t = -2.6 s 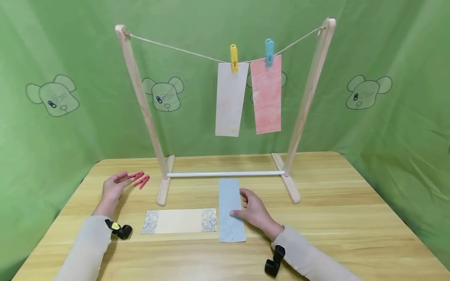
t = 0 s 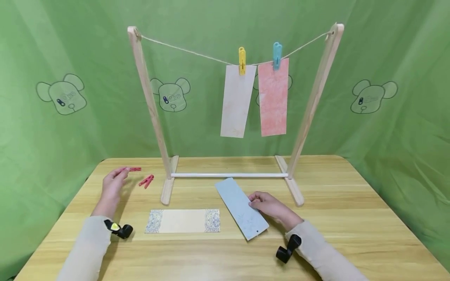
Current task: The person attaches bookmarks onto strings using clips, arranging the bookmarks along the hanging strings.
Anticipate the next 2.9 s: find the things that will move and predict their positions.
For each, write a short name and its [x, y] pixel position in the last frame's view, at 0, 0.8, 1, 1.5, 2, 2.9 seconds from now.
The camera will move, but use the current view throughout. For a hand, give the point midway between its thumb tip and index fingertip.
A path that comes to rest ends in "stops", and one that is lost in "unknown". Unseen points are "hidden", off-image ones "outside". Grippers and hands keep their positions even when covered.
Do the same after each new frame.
light blue bookmark: [241, 208] [218, 187] [215, 178] [210, 155] [208, 135] [209, 121]
red clothespin: [134, 169] [157, 143] [167, 135] [180, 107] [189, 83] [202, 45]
left hand: [141, 166] [164, 137] [175, 128] [189, 99] [197, 72] [211, 30]
right hand: [259, 202] [241, 188] [238, 181] [234, 161] [231, 144] [230, 131]

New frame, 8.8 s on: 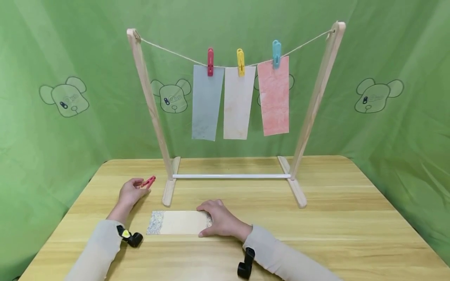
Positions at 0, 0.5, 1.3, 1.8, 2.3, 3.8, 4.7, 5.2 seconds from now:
cream bookmark with patterned ends: [184, 222] [185, 221] [189, 223] [188, 227] [188, 227] [196, 169] [192, 134] [190, 123]
red clothespin: [149, 182] [150, 183] [145, 174] [145, 168] [144, 170] [155, 134] [172, 82] [177, 53]
left hand: [159, 185] [159, 186] [155, 172] [153, 163] [152, 165] [164, 126] [184, 72] [188, 42]
right hand: [209, 220] [208, 221] [214, 213] [207, 224] [207, 226] [224, 170] [220, 141] [215, 133]

